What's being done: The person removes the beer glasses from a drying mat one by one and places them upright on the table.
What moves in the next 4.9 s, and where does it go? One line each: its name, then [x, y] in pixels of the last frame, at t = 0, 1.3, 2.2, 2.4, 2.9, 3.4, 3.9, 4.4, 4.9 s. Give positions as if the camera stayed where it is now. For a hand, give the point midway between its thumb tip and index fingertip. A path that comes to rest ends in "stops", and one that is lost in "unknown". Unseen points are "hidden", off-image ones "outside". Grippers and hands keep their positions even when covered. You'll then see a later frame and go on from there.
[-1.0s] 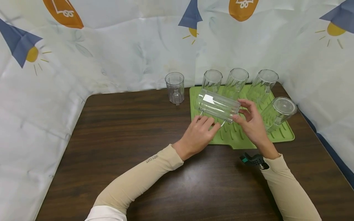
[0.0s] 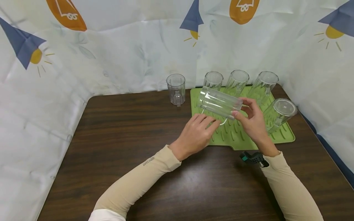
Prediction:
clear glass beer mug: [220, 104] [222, 99] [217, 101] [216, 101] [216, 99] [213, 98] [207, 94] [199, 90] [188, 86]
left hand: [212, 123] [194, 112] [191, 110] [191, 111] [191, 110] [189, 109] [183, 107] [180, 106] [173, 103]
right hand: [231, 105] [235, 101] [229, 103] [228, 103] [229, 101] [226, 99] [232, 92] [250, 84] [275, 80]

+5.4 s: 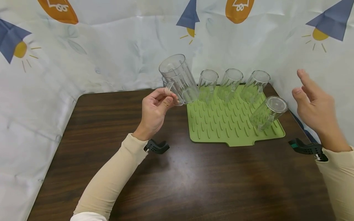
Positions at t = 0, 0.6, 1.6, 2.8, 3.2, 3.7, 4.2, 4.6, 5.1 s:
clear glass beer mug: [180, 80] [165, 78] [153, 76] [149, 84] [151, 87] [152, 88] stops
left hand: [167, 97] [155, 92] [146, 89] [143, 94] [144, 95] [146, 97] stops
right hand: [295, 76] [308, 86] [294, 112] [271, 125] [269, 126] stops

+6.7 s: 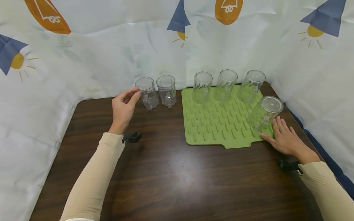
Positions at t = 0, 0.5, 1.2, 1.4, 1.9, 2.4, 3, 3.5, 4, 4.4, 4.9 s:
left hand: [133, 90] [162, 96] [198, 106] [205, 108] [222, 113] [237, 119] [250, 123] [260, 127] [259, 128] [259, 130] [250, 130]

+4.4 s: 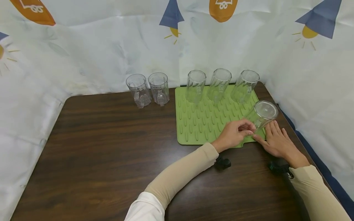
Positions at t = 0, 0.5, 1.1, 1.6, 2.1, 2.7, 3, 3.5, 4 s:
clear glass beer mug: [260, 117] [252, 114] [238, 112] [223, 110] [211, 109] [194, 109] [188, 109] [183, 107] [184, 104]
left hand: [251, 132] [242, 131] [228, 130] [213, 128] [201, 128] [184, 128] [177, 128] [172, 124] [173, 121]
right hand: [258, 128] [258, 128] [258, 128] [259, 128] [259, 127] [254, 119] [251, 114] [241, 104] [236, 100]

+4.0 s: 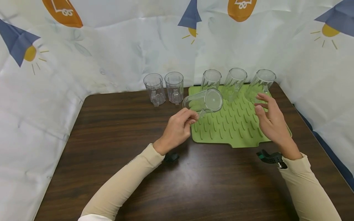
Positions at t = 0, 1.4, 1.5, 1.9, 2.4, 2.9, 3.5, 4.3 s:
clear glass beer mug: [202, 103] [201, 101] [202, 101] [200, 103] [200, 106] [200, 106] [201, 107] [210, 100]
left hand: [191, 119] [191, 118] [192, 118] [193, 121] [195, 124] [198, 125] [198, 127] [186, 117]
right hand: [254, 99] [235, 99] [234, 99] [225, 101] [216, 102] [213, 105] [213, 106] [223, 100]

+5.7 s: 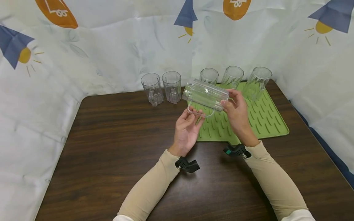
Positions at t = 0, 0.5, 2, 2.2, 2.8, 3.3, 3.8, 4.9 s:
clear glass beer mug: [206, 96] [204, 95] [182, 75] [176, 75] [154, 79] [137, 78] [123, 85] [127, 92]
left hand: [189, 111] [187, 111] [165, 96] [160, 97] [141, 98] [125, 97] [112, 101] [117, 103]
right hand: [220, 96] [218, 95] [257, 90] [262, 91] [274, 103] [273, 113] [274, 122] unknown

